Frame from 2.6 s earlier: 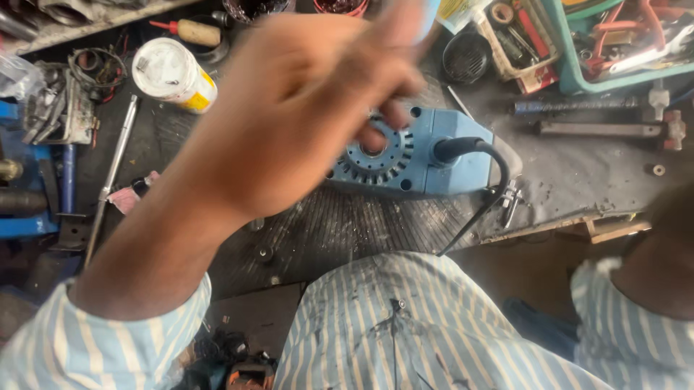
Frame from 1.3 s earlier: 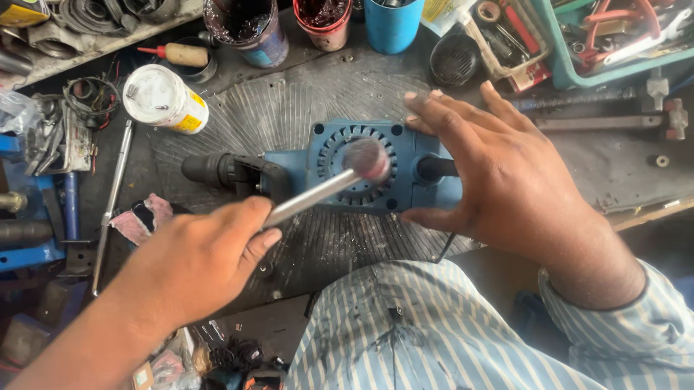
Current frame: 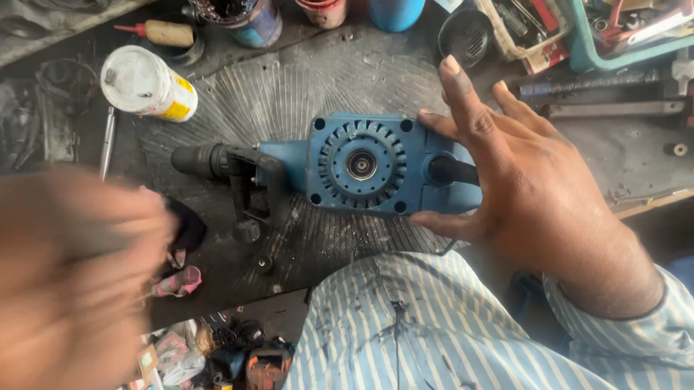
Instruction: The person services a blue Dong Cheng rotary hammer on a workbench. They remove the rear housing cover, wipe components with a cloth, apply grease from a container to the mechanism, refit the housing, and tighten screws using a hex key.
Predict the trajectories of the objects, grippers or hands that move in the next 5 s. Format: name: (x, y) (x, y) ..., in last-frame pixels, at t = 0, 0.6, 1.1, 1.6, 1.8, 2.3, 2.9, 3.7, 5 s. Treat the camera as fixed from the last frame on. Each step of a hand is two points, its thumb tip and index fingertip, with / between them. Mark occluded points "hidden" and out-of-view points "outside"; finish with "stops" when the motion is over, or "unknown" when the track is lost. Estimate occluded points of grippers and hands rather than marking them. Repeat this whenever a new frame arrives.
red-headed mallet with steel shaft: (103, 238) (230, 130) (241, 282) (67, 319) (328, 188) (250, 184) (548, 229) (612, 93) hidden
blue rotary hammer: (338, 168) (338, 168) (338, 168) (338, 168) (338, 168) (338, 168) (338, 168) (338, 168) (350, 222)
left hand: (168, 244)/(158, 208) (181, 269)/(176, 232) (228, 253)/(205, 238) (121, 300)/(116, 298) (281, 231)/(266, 216) (213, 211)/(200, 201) (286, 238)/(272, 192) (290, 215)/(283, 193) (272, 257)/(239, 227)
right hand: (419, 227)/(459, 62) (421, 226)/(473, 64) (422, 221)/(474, 65) (426, 226)/(467, 74) (421, 224)/(472, 63) (426, 216)/(466, 69) outside/(565, 202) (589, 138)/(588, 138) (516, 233)/(510, 165)

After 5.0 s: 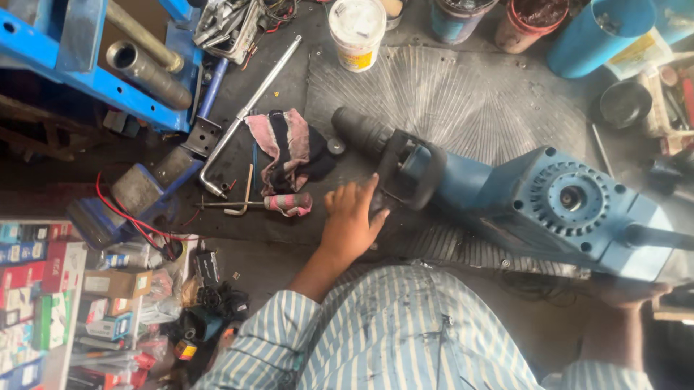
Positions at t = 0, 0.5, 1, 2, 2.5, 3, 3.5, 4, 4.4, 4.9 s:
small steel screw: hidden hidden hidden hidden hidden outside (678, 160) (588, 148) hidden hidden
small steel screw: hidden hidden hidden hidden hidden outside (678, 164) (659, 176) (646, 184) (632, 192)
right hand: (679, 263)/(667, 210) (685, 272)/(668, 201) outside/(676, 200) (529, 327)/(531, 296) outside outside (677, 188)/outside (641, 205)/(641, 188) (628, 230)/(607, 206) (650, 203)/(647, 187)

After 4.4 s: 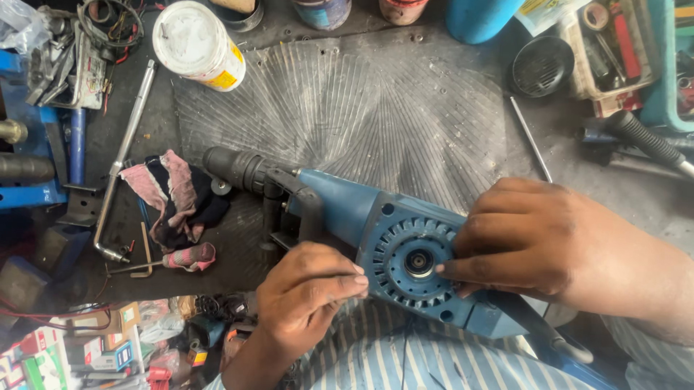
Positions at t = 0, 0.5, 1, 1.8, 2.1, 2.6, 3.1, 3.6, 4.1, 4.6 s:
left hand: (375, 285)/(365, 277) (357, 301)/(357, 288) (343, 316)/(354, 294) (344, 313)/(349, 297) (345, 320)/(350, 303) (340, 318)/(347, 295) (348, 314)/(351, 302) (351, 311)/(353, 301) (353, 309)/(354, 302) (347, 322)/(355, 303)
right hand: (472, 304)/(447, 276) (517, 245)/(509, 228) (501, 266)/(485, 239) (513, 276)/(492, 240) (508, 273)/(495, 244) (510, 281)/(497, 252) (512, 280)/(495, 248) (508, 281)/(488, 248) (507, 285)/(487, 250) (501, 275)/(489, 242)

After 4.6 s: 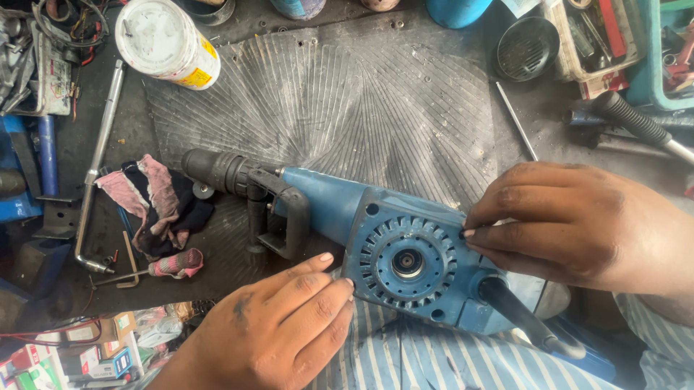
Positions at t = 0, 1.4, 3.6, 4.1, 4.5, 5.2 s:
pink-handled screwdriver: (159, 266) (159, 266) (113, 308) hidden hidden hidden
left hand: (335, 326)/(342, 307) (337, 306)/(332, 280) (139, 283)/(128, 266) unknown
right hand: (490, 269)/(477, 236) (482, 256)/(484, 236) (611, 177)/(620, 154) (364, 336)/(351, 310) (374, 296)/(359, 285) (368, 293)/(360, 279)

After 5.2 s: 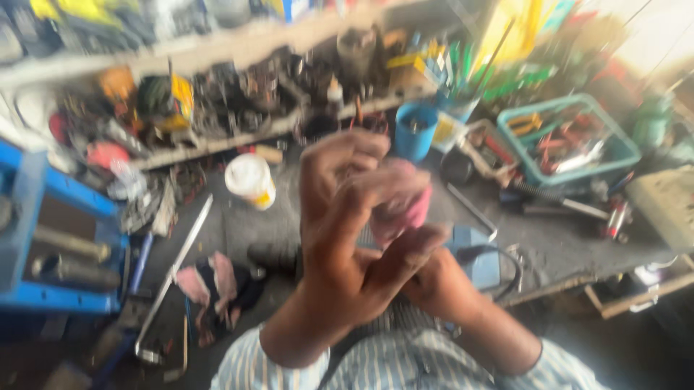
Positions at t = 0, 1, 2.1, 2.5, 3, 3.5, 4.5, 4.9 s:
pink-handled screwdriver: (399, 211) (378, 242) (403, 216) (403, 193) (397, 224) (384, 198) (425, 213) (437, 218)
left hand: (441, 224)/(408, 177) (414, 218)/(414, 194) (400, 180)/(443, 195) (438, 232)/(446, 172) (419, 189)/(430, 218) (416, 211)/(416, 225) (441, 210)/(445, 197) (417, 198)/(425, 198)
right hand: (395, 274)/(389, 259) (392, 260)/(385, 242) (395, 275)/(390, 243) (391, 263)/(387, 245) (393, 269)/(385, 254) (394, 273)/(383, 263) (385, 254)/(381, 221) (387, 252)/(385, 221)

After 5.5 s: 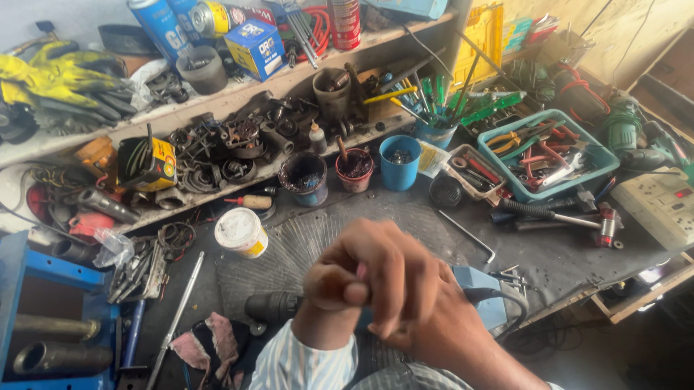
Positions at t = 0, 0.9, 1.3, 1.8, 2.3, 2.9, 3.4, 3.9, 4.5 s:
pink-handled screwdriver: (363, 271) (378, 287) (386, 297) (394, 332) (431, 296) (410, 289) (395, 284) hidden hidden
left hand: (404, 305)/(410, 311) (384, 346)/(387, 353) (434, 342)/(439, 332) (421, 351)/(429, 340) (434, 299)/(449, 286) (428, 294)/(415, 320) (393, 262)/(412, 259) (433, 282)/(423, 276) (401, 281)/(413, 291)
right hand: (376, 308)/(374, 260) (386, 306)/(385, 292) (409, 268)/(410, 256) (396, 305)/(387, 285) (395, 307)/(384, 286) (381, 323)/(385, 278) (382, 333)/(387, 272) (394, 294)/(391, 267) (391, 279)/(392, 263)

